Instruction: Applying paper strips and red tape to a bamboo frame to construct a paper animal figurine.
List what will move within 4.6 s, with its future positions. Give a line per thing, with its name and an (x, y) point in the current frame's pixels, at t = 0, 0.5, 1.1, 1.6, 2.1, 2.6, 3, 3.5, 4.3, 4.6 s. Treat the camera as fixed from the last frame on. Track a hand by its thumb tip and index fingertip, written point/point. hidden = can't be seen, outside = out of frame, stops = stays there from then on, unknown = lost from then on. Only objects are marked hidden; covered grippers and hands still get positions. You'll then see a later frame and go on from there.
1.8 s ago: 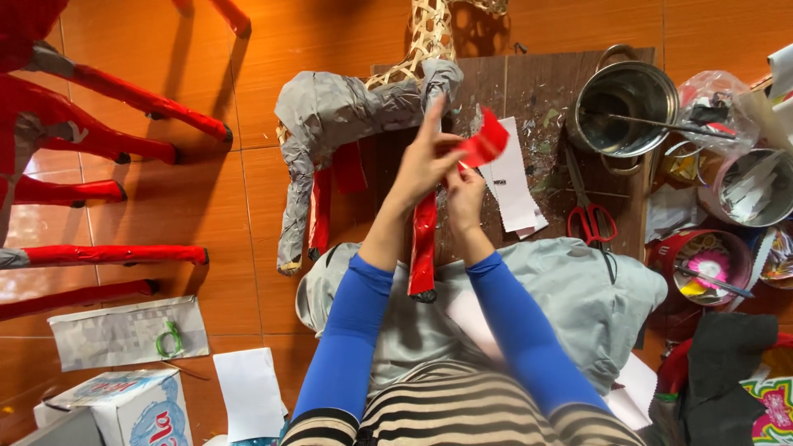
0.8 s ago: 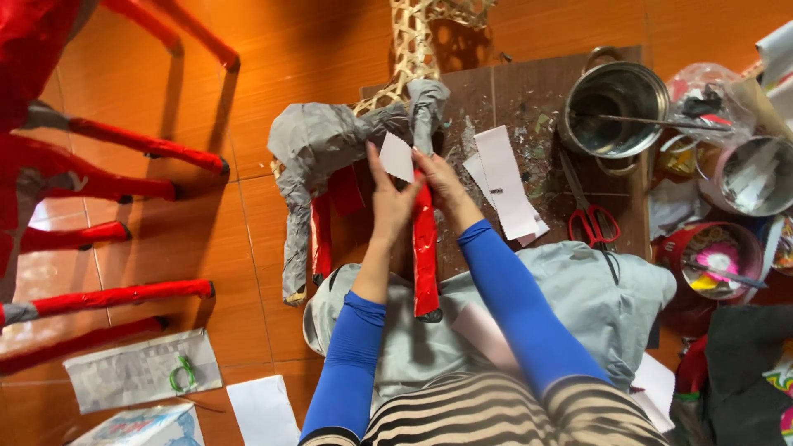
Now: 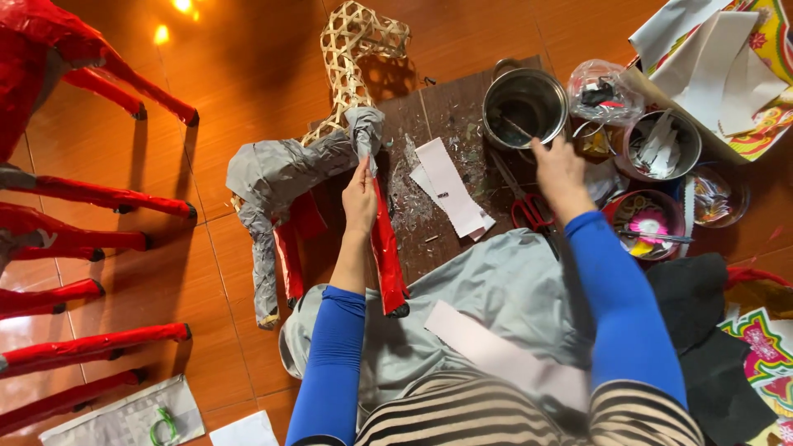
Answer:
bamboo and paper horse figurine: (316, 159) (315, 165) (319, 163) (309, 169) (299, 169) (306, 159) (309, 162) (326, 168) (376, 166) (363, 191)
short red paper strip: (370, 171) (367, 173) (367, 172) (364, 177) (377, 177) (378, 173) (375, 176) (380, 185) hidden hidden
thin glue stick: (525, 134) (497, 158) (397, 202) (477, 159) (580, 144) stops
left hand: (368, 168)/(366, 154) (362, 170)/(362, 158) (360, 178)/(363, 160) (370, 190)/(363, 161) (351, 166)/(381, 169) (382, 176)/(366, 177) (374, 180)/(370, 180) (295, 315)/(304, 296) (378, 279)/(379, 270) (364, 293)/(358, 279)
right hand: (547, 156)/(536, 139) (501, 179)/(495, 173) (422, 223)/(410, 209) (454, 182)/(448, 169) (404, 190)/(396, 198) (388, 176)/(387, 180) (368, 169)/(370, 170) (379, 176)/(390, 162) (552, 204)/(524, 205) (500, 258)/(487, 260)

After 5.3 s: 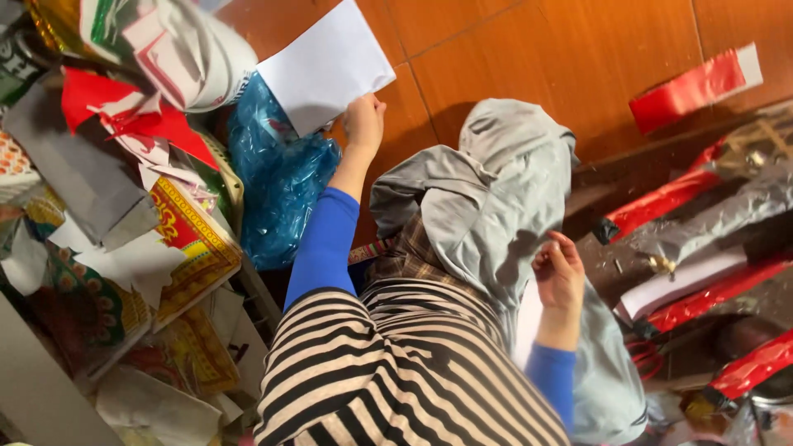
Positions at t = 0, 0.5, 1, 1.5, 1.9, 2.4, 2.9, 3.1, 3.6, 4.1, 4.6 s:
large white paper sheet: (326, 68) (335, 78) (515, 169) (507, 163) (500, 178) (405, 121) stops
small handwritten white paper: hidden hidden (352, 77) (352, 77) (338, 71) (433, 12) (586, 317) (562, 304) (561, 307) (577, 350) (615, 414)
black paper piece: outside outside outside outside outside outside outside outside outside (555, 390) (557, 375)
left hand: (385, 107)/(379, 108) (381, 87)/(383, 82) (478, 199)/(471, 202) (428, 146)/(432, 133) (351, 96)/(350, 94) (427, 37)/(431, 21) (535, 252)/(541, 245) (539, 257)/(537, 254) (534, 259)/(533, 258) (549, 301)/(546, 300) (582, 351)/(573, 348)
right hand: (556, 243)/(555, 235) (559, 240)/(553, 235) (594, 227)/(588, 224) (497, 195)/(545, 168) (521, 210)/(540, 200) (489, 196)/(518, 168) (561, 317)/(564, 309) (603, 415)/(599, 410) outside (550, 437)/(567, 440) (528, 410)/(543, 401)

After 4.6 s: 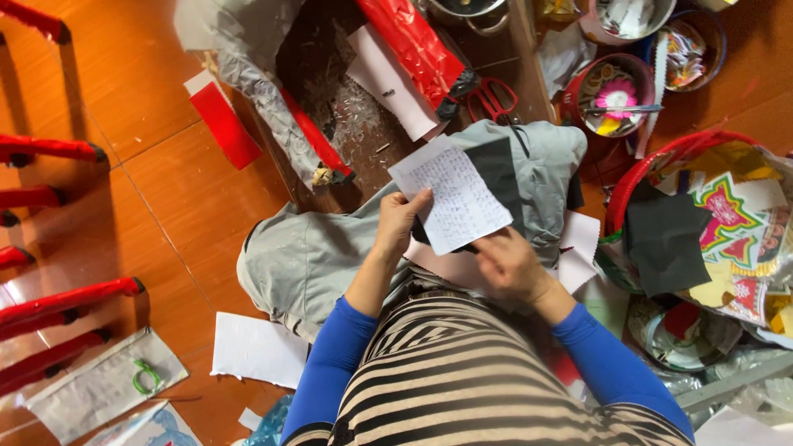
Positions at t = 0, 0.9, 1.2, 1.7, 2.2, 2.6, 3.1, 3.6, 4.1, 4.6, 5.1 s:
bamboo and paper horse figurine: (266, 31) (266, 31) (266, 31) (266, 31) (266, 31) (266, 31) (266, 31) (263, 32) (270, 19) (281, 60) (289, 68)
small handwritten white paper: (450, 195) (347, 286) (357, 255) (327, 199) (347, 192) (342, 193) (318, 194) (270, 231) (272, 220) (292, 209) hidden
black paper piece: (493, 173) (357, 254) (357, 227) (339, 236) (316, 223) (315, 214) (295, 225) (287, 238) (288, 217) (306, 207) (330, 219)
left hand: (427, 193)/(431, 196) (362, 260)/(361, 256) (339, 237)/(327, 221) (328, 218)/(357, 210) (324, 202)/(341, 192) (341, 199)/(345, 189) (326, 190)/(341, 179) (330, 209)/(328, 190) (334, 186)/(333, 173) (341, 185)/(335, 172) (347, 182)/(336, 164)
right hand: (479, 258)/(473, 238) (394, 238)/(367, 184) (395, 243)/(385, 230) (367, 199)/(362, 186) (384, 188)/(382, 176) (372, 188)/(370, 170) (359, 217)/(337, 209) (330, 196)/(329, 187) (320, 189)/(328, 182) (340, 183)/(341, 175) (348, 177)/(353, 173)

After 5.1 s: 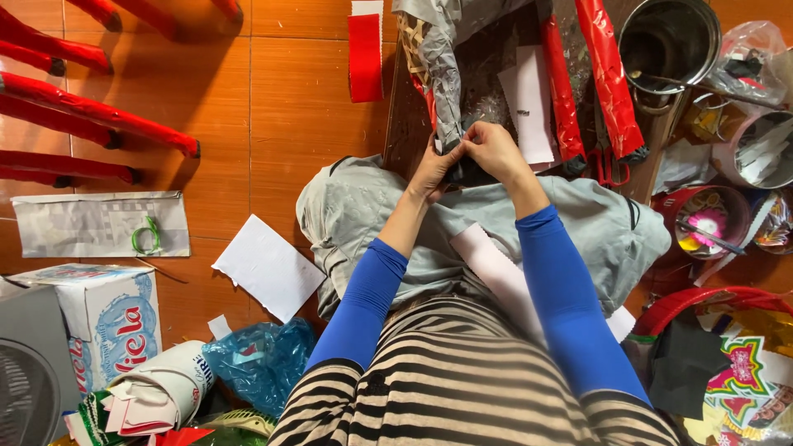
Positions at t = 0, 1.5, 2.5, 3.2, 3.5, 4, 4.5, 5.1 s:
bamboo and paper horse figurine: (471, 19) (472, 14) outside outside outside outside outside outside
long red strip with white back: hidden hidden hidden hidden hidden (467, 253) (574, 207) outside
left hand: (461, 145)/(452, 125) (460, 157)/(453, 140) (454, 151)/(463, 152) (455, 146)/(461, 149) (453, 147)/(459, 154) (448, 142)/(451, 157) (447, 138)/(449, 155) (443, 133)/(449, 148)
right hand: (463, 142)/(467, 141) (465, 163)/(473, 152) (457, 147)/(455, 149) (450, 138)/(452, 143) (471, 157)/(470, 149) (483, 266)/(484, 235) (587, 185)/(594, 171) outside

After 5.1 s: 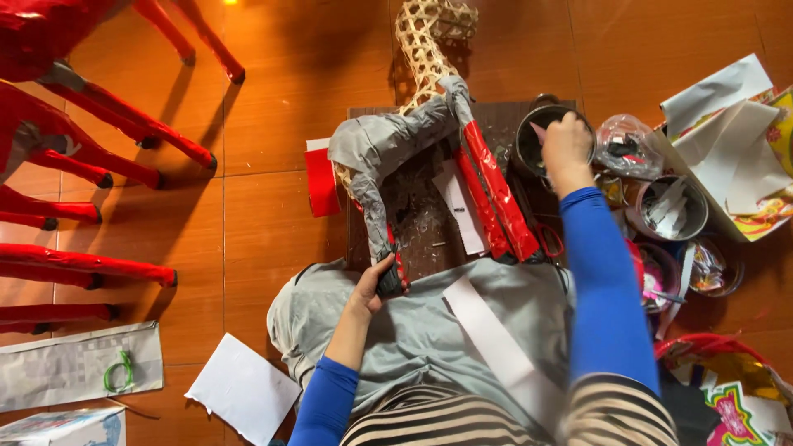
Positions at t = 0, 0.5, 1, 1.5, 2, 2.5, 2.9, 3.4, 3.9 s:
bamboo and paper horse figurine: (406, 134) (408, 135) (402, 143) (401, 141) (399, 143) (395, 153) (391, 154) (389, 148) (395, 155)
long red strip with white back: (543, 134) (550, 148) (550, 174) (548, 193) (556, 277) (505, 308) (506, 304) (500, 298) (504, 292)
left hand: (390, 254)/(397, 265) (395, 256)/(403, 263) (398, 256)/(403, 262) (401, 253)/(406, 260) (399, 254)/(407, 259) (396, 261)/(402, 252) (381, 251)/(391, 270) (370, 263)/(365, 251) (360, 261)/(377, 265)
right hand: (553, 137)/(554, 136) (552, 145)/(556, 140) (547, 146)/(551, 142) (522, 155)/(521, 151) (477, 230)/(474, 211) (388, 290)/(379, 266) (386, 290)/(375, 267) (392, 278)/(384, 255) (387, 284)/(371, 267)

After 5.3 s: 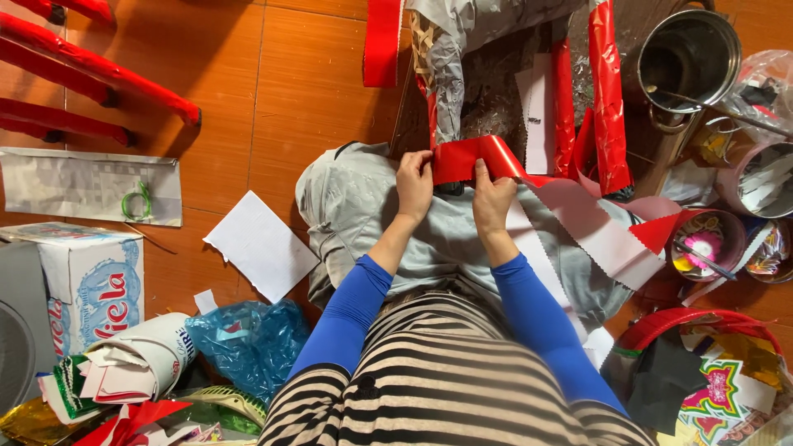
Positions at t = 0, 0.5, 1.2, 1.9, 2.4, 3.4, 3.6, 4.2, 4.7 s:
bamboo and paper horse figurine: (496, 19) (496, 15) (490, 33) (500, 24) (505, 23) (517, 18) (524, 8) (497, 25) (487, 48)
black paper piece: (450, 188) (452, 191) (461, 197) (460, 196) (460, 194) (480, 194) (490, 193) (466, 207) (450, 213)
long red strip with white back: (576, 217) (578, 215) (578, 213) (571, 228) (564, 184) (430, 173) (431, 176) (365, 166) (381, 150)
left hand: (427, 160)/(426, 150) (462, 170)/(456, 151) (474, 177)/(464, 156) (461, 169)/(461, 158) (437, 157)/(469, 174) (407, 196)/(402, 148) (413, 200)/(423, 173) (241, 157)/(245, 147) (386, 145)/(384, 142)
right hand: (480, 158)/(473, 176) (481, 157)/(475, 166) (522, 163)/(512, 153) (462, 174)/(488, 148) (445, 153)/(461, 141) (470, 149)/(460, 144) (476, 147)/(464, 146) (453, 165)/(453, 156) (436, 176)/(446, 157)

